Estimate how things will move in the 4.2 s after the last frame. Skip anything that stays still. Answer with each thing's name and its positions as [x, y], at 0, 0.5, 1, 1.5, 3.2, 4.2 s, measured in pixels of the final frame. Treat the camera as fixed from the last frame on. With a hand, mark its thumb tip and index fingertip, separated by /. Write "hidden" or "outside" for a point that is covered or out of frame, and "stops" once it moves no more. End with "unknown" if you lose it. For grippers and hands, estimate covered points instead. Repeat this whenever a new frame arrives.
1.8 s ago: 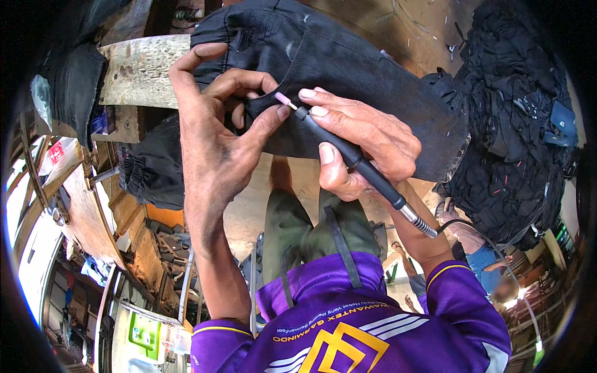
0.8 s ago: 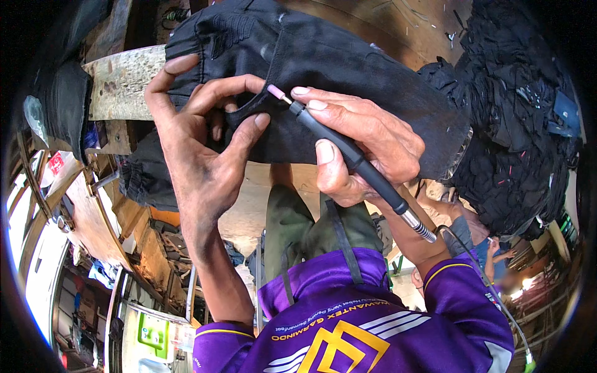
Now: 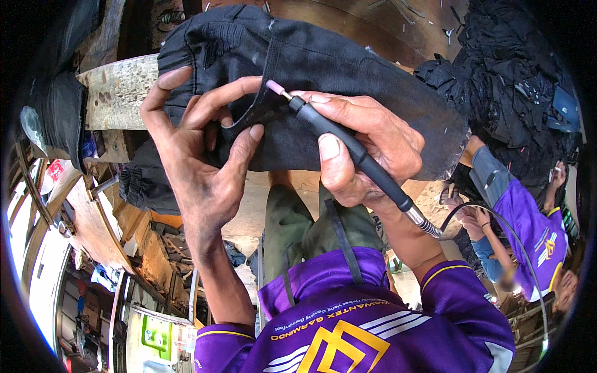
rotary grinder handpiece with pink tip: [354, 151] [361, 144] [363, 136] [368, 137] [396, 80] [352, 110]
black denim shorts with elastic waistband: [300, 73] [304, 68] [293, 97] [294, 111] [286, 93] [247, 82]
left hand: [264, 128]/[193, 71] [257, 133]/[256, 80] [254, 137]/[257, 78] [270, 121]/[228, 69] [274, 113]/[235, 52] [251, 120]/[232, 29]
right hand: [328, 133]/[320, 94] [333, 124]/[328, 84] [336, 119]/[332, 80] [330, 114]/[329, 86] [340, 44]/[356, 32] [315, 93]/[305, 65]

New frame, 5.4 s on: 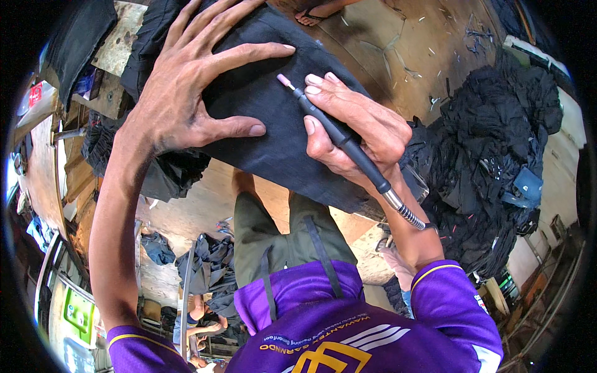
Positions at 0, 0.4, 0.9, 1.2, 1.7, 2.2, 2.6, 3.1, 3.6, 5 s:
rotary grinder handpiece with pink tip: [342, 140] [348, 147] [355, 155] [363, 161] [357, 171] [353, 168] [360, 172] [358, 164] [421, 163] [422, 148]
black denim shorts with elastic waistband: [266, 98] [270, 100] [273, 103] [274, 104] [273, 105] [267, 105] [268, 104] [269, 103] [271, 107] [261, 121]
right hand: [314, 116]/[314, 91] [318, 123]/[321, 100] [332, 132]/[330, 105] [336, 139]/[338, 117] [333, 148]/[335, 126] [325, 148]/[327, 126] [333, 151]/[335, 128] [331, 143]/[331, 121] [406, 152]/[398, 126] [390, 131]/[403, 117]

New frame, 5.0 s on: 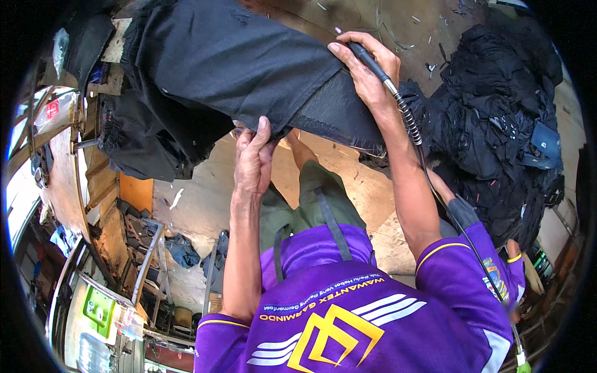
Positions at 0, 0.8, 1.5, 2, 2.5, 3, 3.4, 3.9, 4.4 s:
rotary grinder handpiece with pink tip: [369, 62] [339, 149] [341, 150] [345, 146] [341, 151] [350, 146] [348, 146] [353, 137] [357, 137]
black denim shorts with elastic waistband: [219, 75] [220, 92] [225, 95] [227, 94] [228, 93] [224, 91] [224, 92] [225, 90] [221, 89]
left hand: [273, 122]/[268, 112] [282, 128]/[274, 120] [282, 128]/[273, 120] [282, 129]/[273, 123] [281, 130]/[272, 122] stops
right hand: [326, 52]/[340, 40] [320, 136]/[315, 121] [322, 138]/[315, 123] [326, 134]/[322, 117] [323, 138]/[317, 123] [330, 132]/[325, 115] [327, 133]/[321, 117] [333, 125]/[330, 110] [338, 124]/[333, 109]

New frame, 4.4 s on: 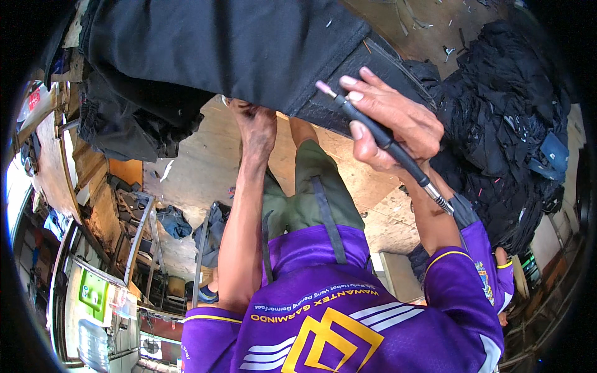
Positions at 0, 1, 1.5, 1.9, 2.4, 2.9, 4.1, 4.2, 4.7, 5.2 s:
rotary grinder handpiece with pink tip: [381, 138] [379, 139] [385, 128] [392, 118] [392, 119] [382, 137] [385, 130] [382, 130] [394, 114] [427, 101]
black denim shorts with elastic waistband: [201, 58] [206, 56] [209, 54] [208, 56] [209, 58] [205, 59] [207, 56] [208, 57] [203, 62] [182, 17]
left hand: [270, 93]/[267, 94] [271, 92]/[264, 89] [270, 92]/[265, 94] [271, 92]/[248, 86] [272, 99]/[272, 99] [271, 96]/[268, 91] [270, 95]/[259, 86] [271, 96]/[259, 89] [273, 100]/[252, 89] [99, 66]/[69, 69]
right hand: [355, 115]/[352, 94] [352, 120]/[351, 97] [362, 107]/[364, 83] [368, 96]/[376, 71] [368, 97]/[374, 72] [357, 117]/[357, 94] [360, 109]/[362, 88] [359, 109]/[361, 88] [374, 94]/[380, 71] [405, 46]/[405, 39]

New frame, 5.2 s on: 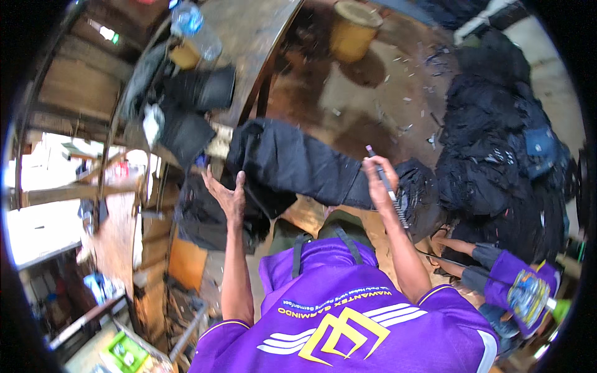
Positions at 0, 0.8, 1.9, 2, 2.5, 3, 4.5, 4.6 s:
rotary grinder handpiece with pink tip: [383, 180] [443, 192] [328, 185] [327, 187] [327, 188] [328, 185] [327, 179] [327, 179]
black denim shorts with elastic waistband: [285, 163] [373, 179] [307, 161] [304, 163] [305, 168] [305, 165] [305, 176] [305, 176]
left hand: [243, 175]/[214, 168] [322, 167]/[317, 165] [303, 184]/[280, 169] [302, 186]/[278, 169] [301, 185]/[274, 170] [301, 185]/[271, 171] [306, 189]/[281, 175] [307, 190]/[283, 175]
right hand: [367, 164]/[369, 161] [437, 177]/[438, 172] [316, 181]/[312, 172] [315, 183]/[311, 174] [315, 186]/[310, 178] [316, 183]/[311, 175] [314, 179]/[312, 168] [314, 179]/[312, 168]

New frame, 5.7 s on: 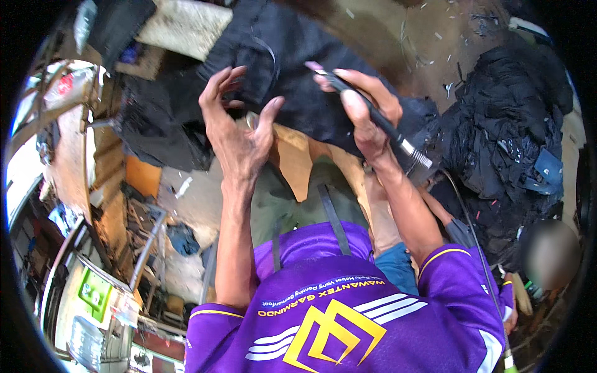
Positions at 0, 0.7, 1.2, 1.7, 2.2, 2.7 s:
rotary grinder handpiece with pink tip: [368, 108] [386, 127] [337, 114] [374, 121] [363, 94] [377, 92]
black denim shorts with elastic waistband: [298, 79] [323, 82] [271, 58] [273, 64] [273, 74] [276, 73]
left hand: [282, 101]/[225, 68] [284, 69]/[292, 57] [222, 27]/[185, 1] [337, 150]/[337, 109] [249, 60]/[223, 27] [241, 57]/[208, 18]
right hand: [345, 94]/[337, 75] [350, 115]/[391, 96] [302, 89]/[310, 73] [358, 104]/[362, 86] [339, 88]/[348, 75] [364, 77]/[373, 58]

